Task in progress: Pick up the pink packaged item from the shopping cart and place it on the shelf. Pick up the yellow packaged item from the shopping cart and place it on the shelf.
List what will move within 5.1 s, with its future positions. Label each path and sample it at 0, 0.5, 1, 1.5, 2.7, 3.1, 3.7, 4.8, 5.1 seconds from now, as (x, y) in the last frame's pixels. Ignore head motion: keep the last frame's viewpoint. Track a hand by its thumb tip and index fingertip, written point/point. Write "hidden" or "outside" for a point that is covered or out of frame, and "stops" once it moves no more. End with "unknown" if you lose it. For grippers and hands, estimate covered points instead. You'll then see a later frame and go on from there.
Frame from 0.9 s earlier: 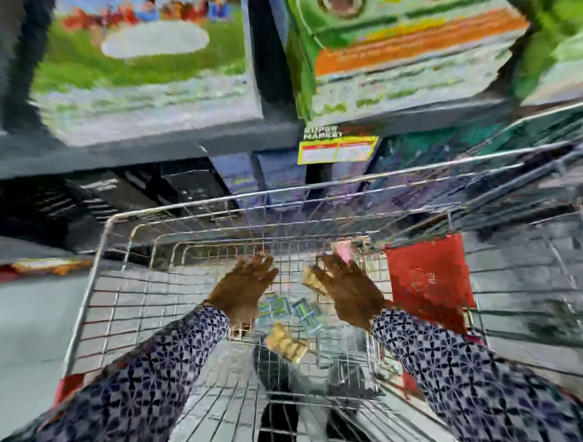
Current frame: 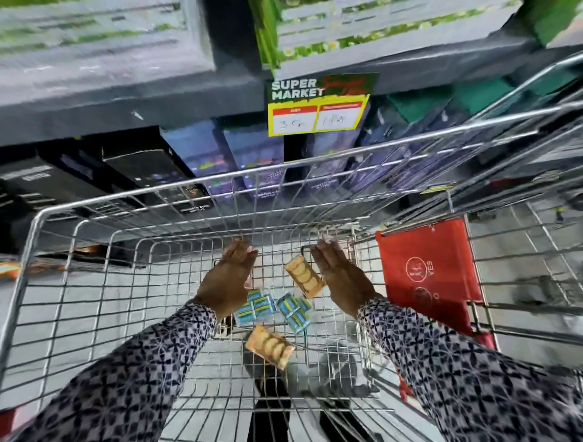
pink eraser pack: (249, 269) (145, 272) hidden hidden hidden hidden hidden hidden hidden
pink eraser pack: (330, 246) (334, 295) hidden hidden hidden hidden hidden hidden hidden
yellow eraser pack: (270, 346) (270, 346) (270, 346) (270, 346) (270, 346) (270, 346) (273, 334) hidden hidden
left hand: (237, 281)/(253, 246) (136, 370)/(92, 181) unknown
right hand: (344, 286)/(322, 256) (369, 342)/(327, 194) unknown

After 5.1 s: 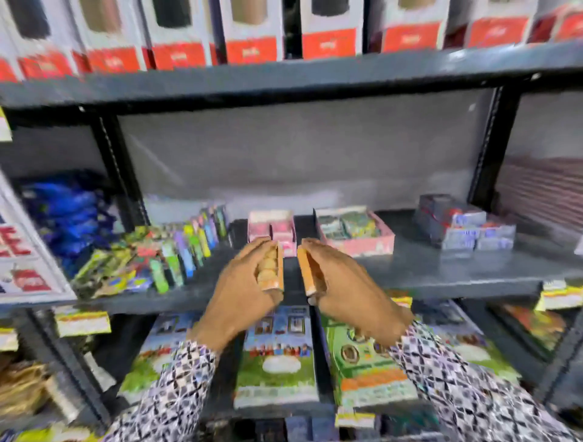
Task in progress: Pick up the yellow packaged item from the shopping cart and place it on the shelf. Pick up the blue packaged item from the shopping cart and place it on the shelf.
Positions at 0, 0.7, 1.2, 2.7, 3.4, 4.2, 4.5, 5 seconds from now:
yellow eraser pack: (271, 267) (255, 222) (259, 219) hidden hidden (260, 222) stops
yellow eraser pack: (306, 271) (278, 222) (279, 219) hidden hidden (282, 220) stops
blue eraser pack: hidden hidden hidden outside outside (345, 217) (345, 220) (340, 222)
blue eraser pack: hidden hidden hidden outside outside (370, 228) (364, 227) (361, 230)
left hand: (273, 295)/(275, 244) (257, 239)/(258, 222) (260, 231)/(261, 214) outside outside (352, 222)/(339, 221) (343, 220)/(329, 224) (345, 233)/(339, 234)
right hand: (317, 295)/(303, 243) (292, 238)/(279, 226) (285, 232)/(280, 225) outside outside (385, 241)/(367, 226) (385, 239)/(368, 236) (369, 240)/(370, 243)

